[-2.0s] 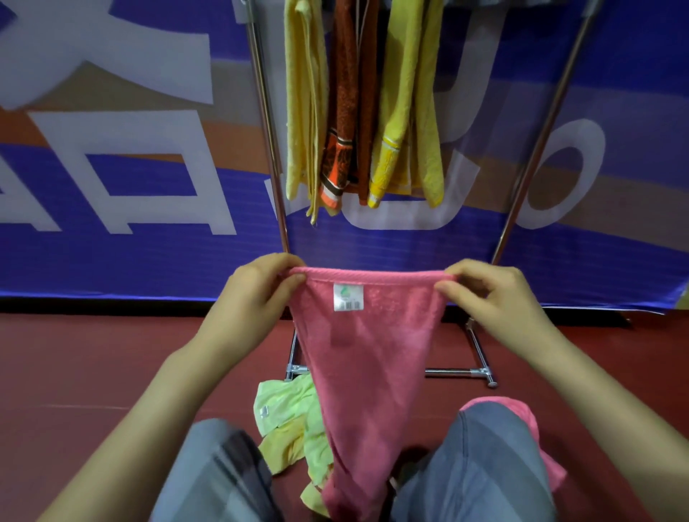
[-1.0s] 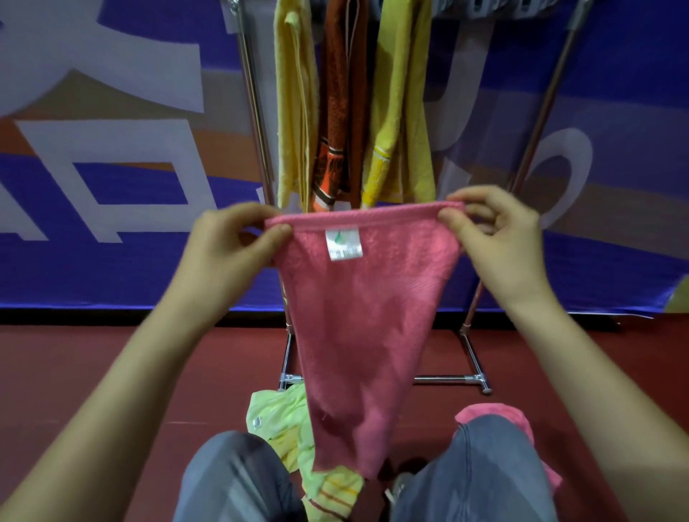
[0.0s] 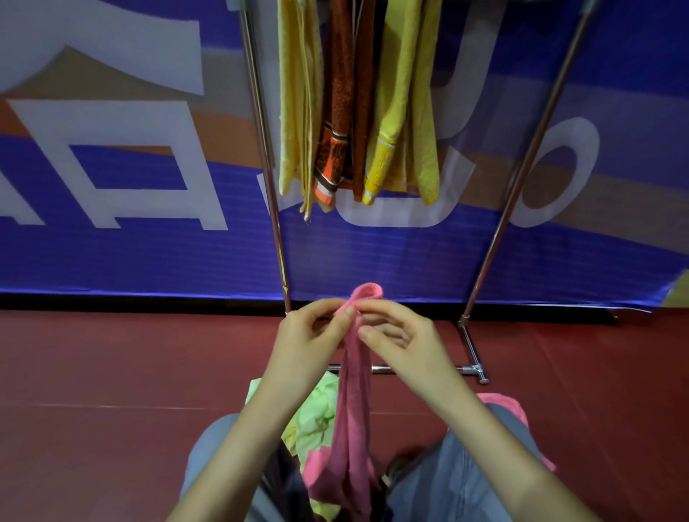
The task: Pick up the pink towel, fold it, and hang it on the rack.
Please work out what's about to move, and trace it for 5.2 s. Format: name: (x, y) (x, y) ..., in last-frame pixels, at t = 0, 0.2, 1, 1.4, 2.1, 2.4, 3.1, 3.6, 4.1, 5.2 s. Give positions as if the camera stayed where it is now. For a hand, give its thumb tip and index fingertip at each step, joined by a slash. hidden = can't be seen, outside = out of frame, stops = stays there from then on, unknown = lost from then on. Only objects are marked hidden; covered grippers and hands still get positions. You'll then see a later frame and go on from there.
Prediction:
pink towel with white label: (351, 404) (348, 404) (352, 383) (350, 398) (323, 368) (359, 397) (352, 411) (368, 381) (432, 383) (553, 38)
left hand: (356, 308)/(362, 304) (357, 320)/(363, 309) (360, 293)/(354, 257) (369, 296)/(362, 292) (257, 243)/(255, 245) (304, 346)/(301, 337) (390, 326)/(340, 356) (337, 304)/(346, 345) (425, 268)/(442, 283) outside
right hand: (355, 329)/(351, 307) (368, 342)/(355, 308) (341, 312)/(341, 307) (340, 324)/(336, 314) (363, 405)/(360, 401) (375, 381)/(369, 382) (387, 401)/(370, 408) (436, 334)/(383, 327) (443, 275)/(386, 275) outside/(522, 12)

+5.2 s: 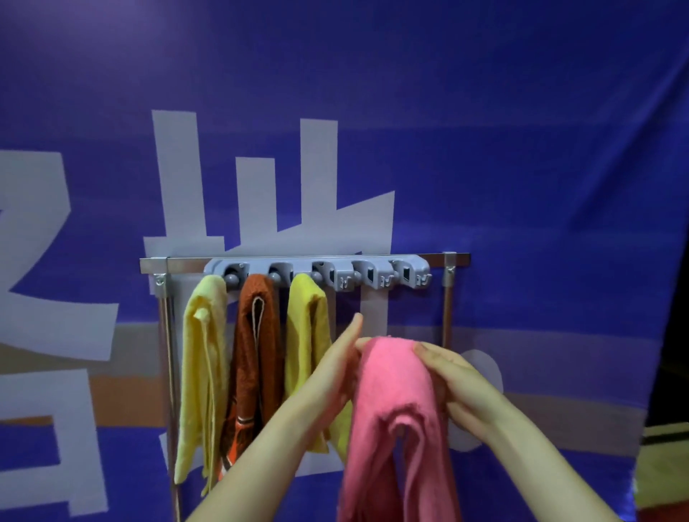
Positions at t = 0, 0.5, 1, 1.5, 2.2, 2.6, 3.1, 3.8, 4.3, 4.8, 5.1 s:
pink towel with white label: (396, 430) (357, 335) (348, 340) (360, 355) hidden hidden hidden (337, 443) stops
left hand: (370, 311)/(405, 347) (341, 261)/(363, 281) (341, 283)/(341, 285) (377, 409)/(361, 403) outside outside outside outside outside outside outside
right hand: (401, 347)/(382, 352) (366, 273)/(356, 276) (355, 284)/(347, 290) (378, 408)/(374, 392) outside outside outside outside outside outside outside

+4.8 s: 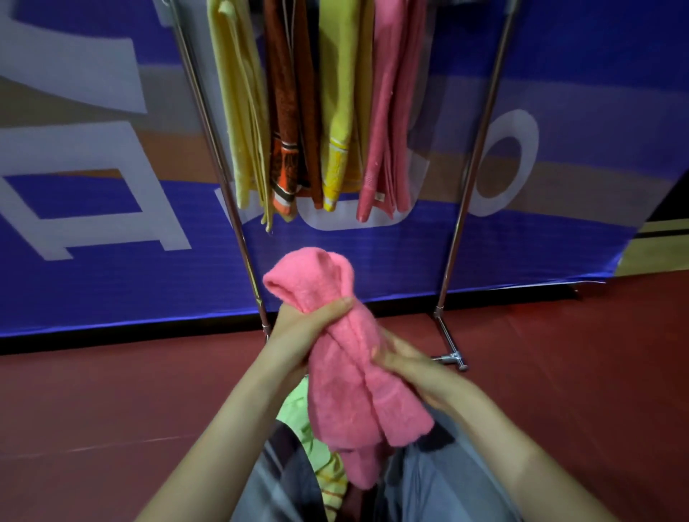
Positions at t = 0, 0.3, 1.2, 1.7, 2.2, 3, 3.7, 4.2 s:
pink towel: (350, 361) (346, 369) (345, 416) (353, 427) (344, 465) (346, 425) (361, 386) (385, 369)
left hand: (350, 301)/(347, 287) (352, 324)/(329, 285) (349, 366)/(350, 342) (342, 336)/(350, 335) (374, 374)/(369, 385) (315, 317)/(300, 347) (302, 334)/(285, 355) (291, 349)/(289, 361)
right hand: (365, 359)/(343, 333) (341, 343)/(341, 337) (362, 379)/(362, 322) (357, 378)/(353, 377) (345, 370)/(339, 365) (392, 344)/(403, 358) (447, 250)/(444, 263) (494, 227)/(489, 234)

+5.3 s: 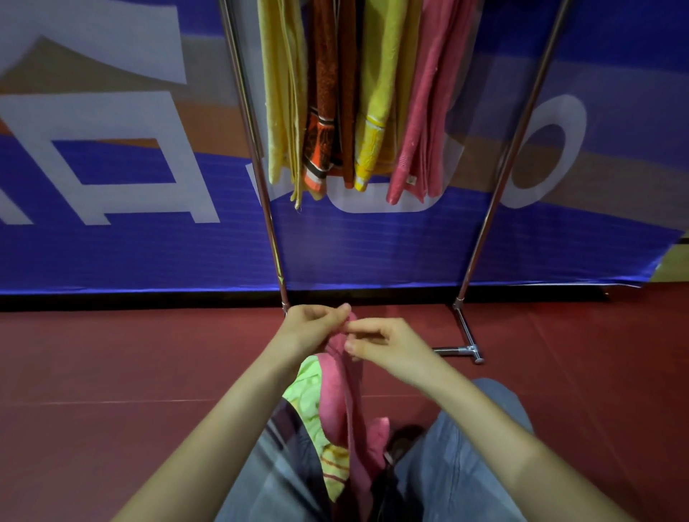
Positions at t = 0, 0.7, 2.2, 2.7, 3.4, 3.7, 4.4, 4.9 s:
pink towel: (344, 409) (361, 414) (363, 430) (360, 392) (380, 353) (382, 357) (357, 396) (367, 397)
left hand: (350, 305)/(354, 324) (360, 352)/(369, 358) (352, 327)/(363, 342) (320, 328)/(315, 343) (323, 272)/(322, 288) (338, 282)/(341, 298) (361, 329)/(363, 330) (357, 343)/(383, 342)
right hand: (346, 345)/(337, 325) (368, 356)/(360, 321) (389, 439)/(389, 422) (417, 365)/(420, 364) (425, 257)/(427, 261) (419, 272)/(423, 279) (387, 371)/(345, 331) (379, 341)/(377, 305)

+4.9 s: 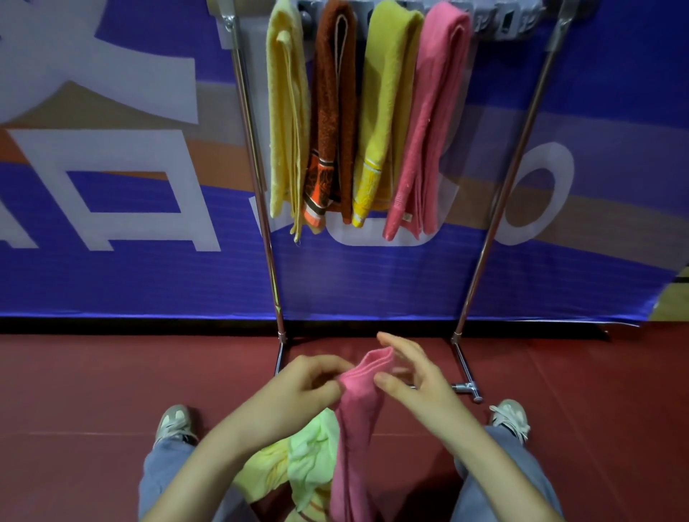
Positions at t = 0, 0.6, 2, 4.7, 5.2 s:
pink towel: (355, 441) (356, 438) (337, 424) hidden (525, 119)
left hand: (347, 383)/(372, 383) (369, 367)/(362, 372) (290, 375)/(282, 362) unknown
right hand: (369, 381)/(368, 344) (369, 381)/(360, 373) (351, 392)/(340, 388) unknown

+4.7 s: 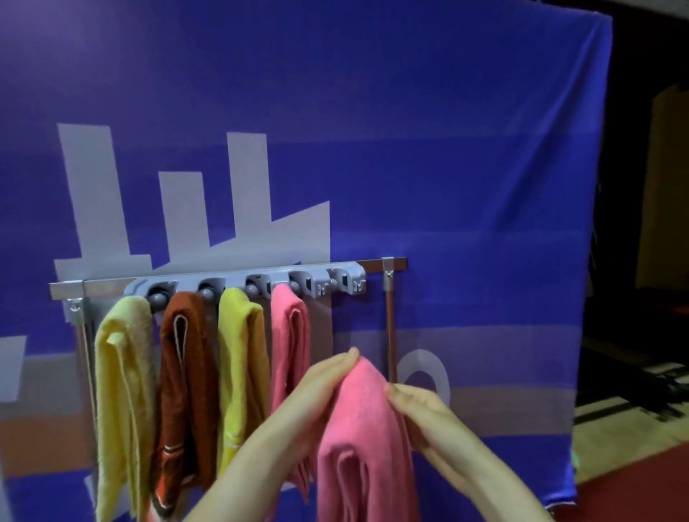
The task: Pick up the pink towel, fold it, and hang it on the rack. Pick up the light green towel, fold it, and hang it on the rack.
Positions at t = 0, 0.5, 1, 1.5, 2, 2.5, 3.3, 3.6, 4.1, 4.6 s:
pink towel: hidden (364, 389) (330, 362) (334, 364) (308, 451) stops

